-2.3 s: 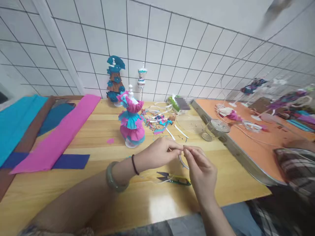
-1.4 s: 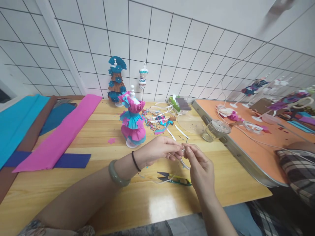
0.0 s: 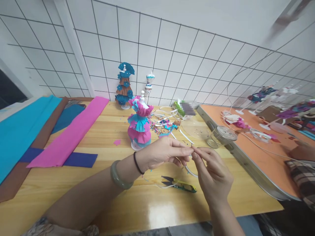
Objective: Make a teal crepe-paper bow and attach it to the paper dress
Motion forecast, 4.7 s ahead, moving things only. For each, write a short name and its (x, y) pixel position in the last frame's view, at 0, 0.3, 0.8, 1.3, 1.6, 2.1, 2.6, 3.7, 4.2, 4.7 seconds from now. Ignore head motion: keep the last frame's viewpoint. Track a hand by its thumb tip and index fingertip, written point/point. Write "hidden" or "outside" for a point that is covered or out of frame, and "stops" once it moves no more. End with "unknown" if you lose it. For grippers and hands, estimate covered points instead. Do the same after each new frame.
small piece of double-sided tape: (192, 150) (192, 154) (168, 133) (151, 111) (148, 106) (143, 106) (142, 106) hidden hidden hidden
left hand: (194, 151)/(192, 160) (194, 153)/(193, 158) (143, 99)/(150, 89) (140, 98)/(147, 93) (145, 108)/(147, 91) (141, 108)/(148, 91) (141, 108)/(148, 92) (143, 109)/(150, 92) (147, 112)/(155, 95) (146, 113)/(157, 96)
right hand: (194, 156)/(192, 149) (197, 152)/(195, 158) (170, 135)/(170, 134) (154, 113)/(151, 115) (154, 112)/(147, 104) (150, 118)/(142, 105) (150, 119)/(141, 104) (153, 114)/(149, 101) (151, 112)/(149, 101) (150, 113)/(149, 103)

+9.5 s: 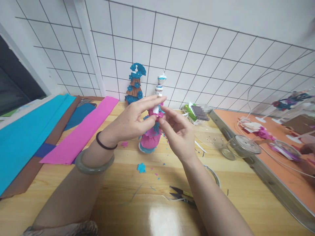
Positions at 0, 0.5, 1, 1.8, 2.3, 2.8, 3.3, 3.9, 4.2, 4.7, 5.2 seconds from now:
small teal crepe-paper bow: hidden hidden hidden hidden hidden hidden (141, 165) (150, 154) (158, 129) (164, 119) (162, 117)
left hand: (157, 117)/(172, 99) (155, 111)/(169, 97) (152, 105)/(163, 95) (158, 110)/(168, 97) (163, 114)/(171, 99) (164, 116)/(171, 99) (163, 115)/(170, 99) (161, 108)/(170, 96) (159, 105)/(171, 96) stops
right hand: (161, 120)/(160, 107) (172, 114)/(169, 112) (145, 164)/(140, 164) (142, 162)/(145, 167) (141, 168)/(141, 168) (143, 162)/(141, 166) (149, 163)/(135, 166) (154, 154)/(148, 152) (160, 130)/(159, 129) (164, 122)/(167, 120) (164, 123)/(167, 122)

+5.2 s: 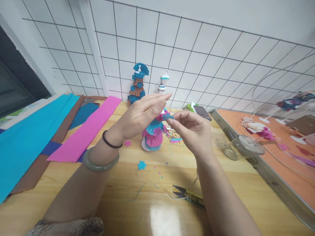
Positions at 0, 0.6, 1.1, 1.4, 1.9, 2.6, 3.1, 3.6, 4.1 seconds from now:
pink and teal paper dress on a mini mannequin: (154, 128) (156, 129) (156, 129) (155, 129) (156, 129) (155, 126) (153, 129) (155, 130) (157, 134)
small teal crepe-paper bow: (167, 117) (168, 118) (168, 118) (167, 118) (166, 117) (157, 108) (155, 111) (160, 113) (166, 118)
left hand: (169, 105)/(178, 97) (172, 108)/(182, 101) (172, 107)/(182, 101) (170, 105)/(180, 100) (169, 107)/(181, 102) (150, 90)/(166, 93) (144, 82)/(160, 96) (152, 87)/(166, 100) (161, 98)/(177, 106)
right hand: (169, 122)/(172, 121) (168, 120)/(173, 120) (167, 121)/(173, 118) (167, 121)/(172, 117) (167, 120)/(173, 119) (165, 121)/(171, 121) (164, 124)/(164, 119) (166, 122)/(163, 119) (174, 119)/(171, 116)

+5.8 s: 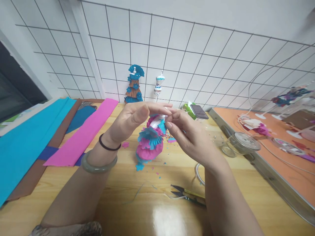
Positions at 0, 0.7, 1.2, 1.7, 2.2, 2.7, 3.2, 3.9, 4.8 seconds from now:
pink and teal paper dress on a mini mannequin: (151, 136) (152, 137) (151, 136) (152, 137) (153, 136) (153, 136) (154, 134) (155, 135) (146, 132)
small teal crepe-paper bow: (162, 125) (162, 125) (161, 125) (162, 125) (163, 124) (163, 124) (164, 120) (160, 121) (150, 114)
left hand: (147, 103)/(172, 115) (146, 103)/(172, 115) (147, 106)/(173, 114) (146, 104)/(172, 113) (148, 106)/(174, 110) (145, 104)/(173, 111) (150, 101)/(172, 106) (156, 100)/(173, 102) (127, 82)/(154, 99)
right hand: (169, 126)/(167, 127) (167, 128)/(166, 129) (165, 128)/(164, 127) (170, 125)/(166, 123) (167, 127)/(166, 123) (169, 126)/(169, 124) (168, 127)/(168, 118) (162, 123)/(169, 118) (170, 118)/(169, 118)

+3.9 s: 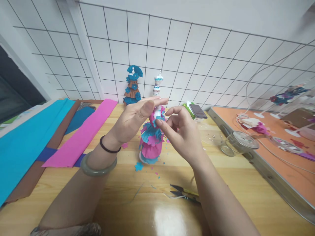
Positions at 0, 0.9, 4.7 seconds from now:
pink and teal paper dress on a mini mannequin: (152, 134) (144, 131) hidden
small teal crepe-paper bow: (158, 121) (147, 114) hidden
left hand: (152, 99)/(170, 102) (124, 83)/(151, 99) (41, 59)/(85, 68)
right hand: (160, 122)/(167, 117) (168, 117)/(167, 118) unknown

